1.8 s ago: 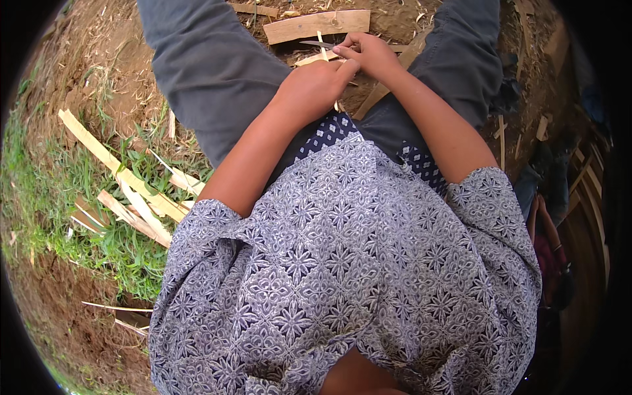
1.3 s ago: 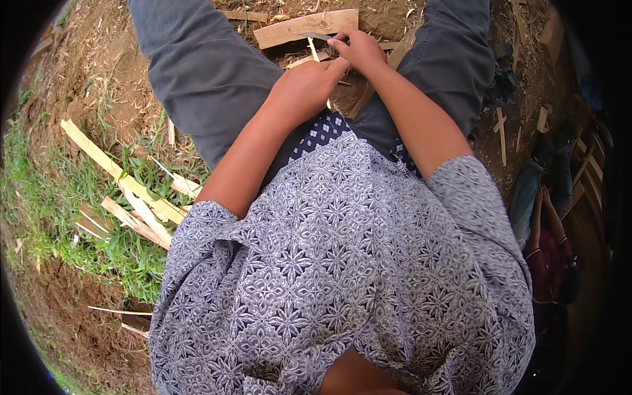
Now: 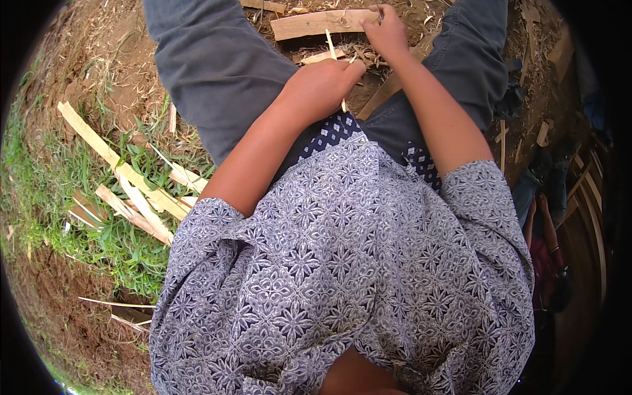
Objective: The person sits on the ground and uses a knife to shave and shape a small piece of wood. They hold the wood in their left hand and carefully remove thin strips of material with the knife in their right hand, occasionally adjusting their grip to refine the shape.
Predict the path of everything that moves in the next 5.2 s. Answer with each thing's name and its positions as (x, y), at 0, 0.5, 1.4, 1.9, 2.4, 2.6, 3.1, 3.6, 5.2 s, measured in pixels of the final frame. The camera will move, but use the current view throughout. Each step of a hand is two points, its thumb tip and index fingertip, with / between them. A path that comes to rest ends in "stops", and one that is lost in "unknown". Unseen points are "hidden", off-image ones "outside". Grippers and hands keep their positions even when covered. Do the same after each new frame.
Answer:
small carving knife: (379, 14) (327, 47) (330, 44) (346, 27) (327, 44) (332, 39) (325, 45) (324, 42) (330, 39)
right hand: (364, 16)/(375, 9) (346, 53)/(346, 48) (342, 51)/(344, 52) (352, 42)/(357, 45) (340, 50)/(342, 50) (345, 42)/(349, 42) (340, 50)/(344, 50) stops

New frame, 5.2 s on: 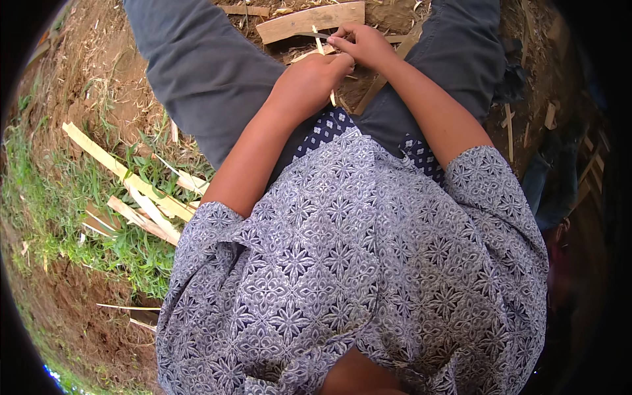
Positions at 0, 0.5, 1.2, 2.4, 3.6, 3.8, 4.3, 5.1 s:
small carving knife: (319, 36) (317, 24) (327, 23) (316, 36) (315, 35) (324, 30) (314, 31) (325, 18)
right hand: (330, 43)/(338, 41) (328, 36)/(337, 36) (331, 34)/(342, 36) (326, 40)/(335, 40) (327, 40)/(339, 41) (332, 37)/(344, 36) (323, 39)/(336, 38) (329, 22)/(339, 29)

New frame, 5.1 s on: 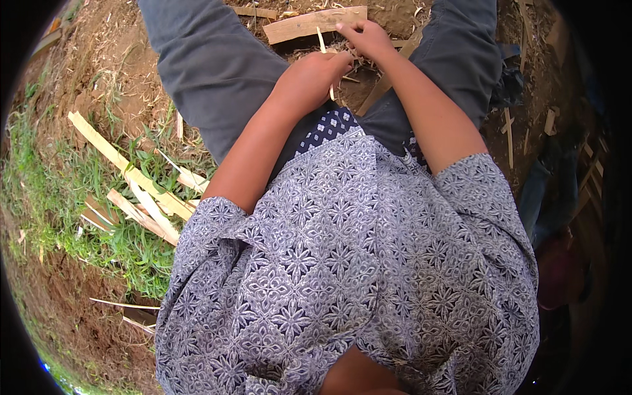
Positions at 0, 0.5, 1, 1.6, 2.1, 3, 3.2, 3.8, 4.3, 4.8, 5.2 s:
small carving knife: (331, 24) (318, 30) (329, 46) (329, 41) (322, 40) (347, 23) (325, 40) (345, 22) (328, 37) (340, 25) (329, 22)
right hand: (335, 27)/(345, 35) (329, 36)/(345, 38) (345, 54)/(346, 49) (343, 48)/(348, 46) (333, 46)/(340, 46) (353, 37)/(362, 38) (336, 47)/(343, 46) (351, 32)/(361, 33) (336, 44)/(343, 43) (346, 37)/(355, 38) (315, 32)/(333, 36)

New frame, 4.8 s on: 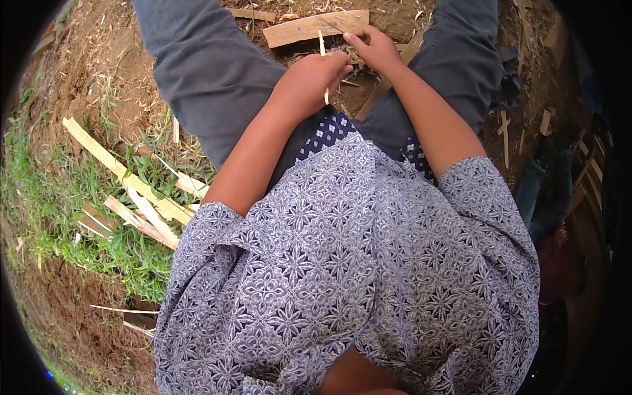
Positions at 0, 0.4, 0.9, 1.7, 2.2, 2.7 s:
small carving knife: (337, 27) (326, 24) (351, 6) outside (349, 29) (298, 45)
thin pale wooden stick: (324, 60) (328, 67) (323, 56) (275, 17) (284, 29) (300, 37)
left hand: (345, 71)/(340, 69) (349, 82)/(343, 78) (344, 79)/(339, 74) (256, 17)/(252, 9) (275, 41)/(270, 40) (291, 63)/(296, 57)
right hand: (342, 38)/(352, 39) (311, 34)/(329, 37) (330, 17)/(339, 19) (293, 27)/(291, 22) (342, 19)/(341, 19) (311, 53)/(312, 47)

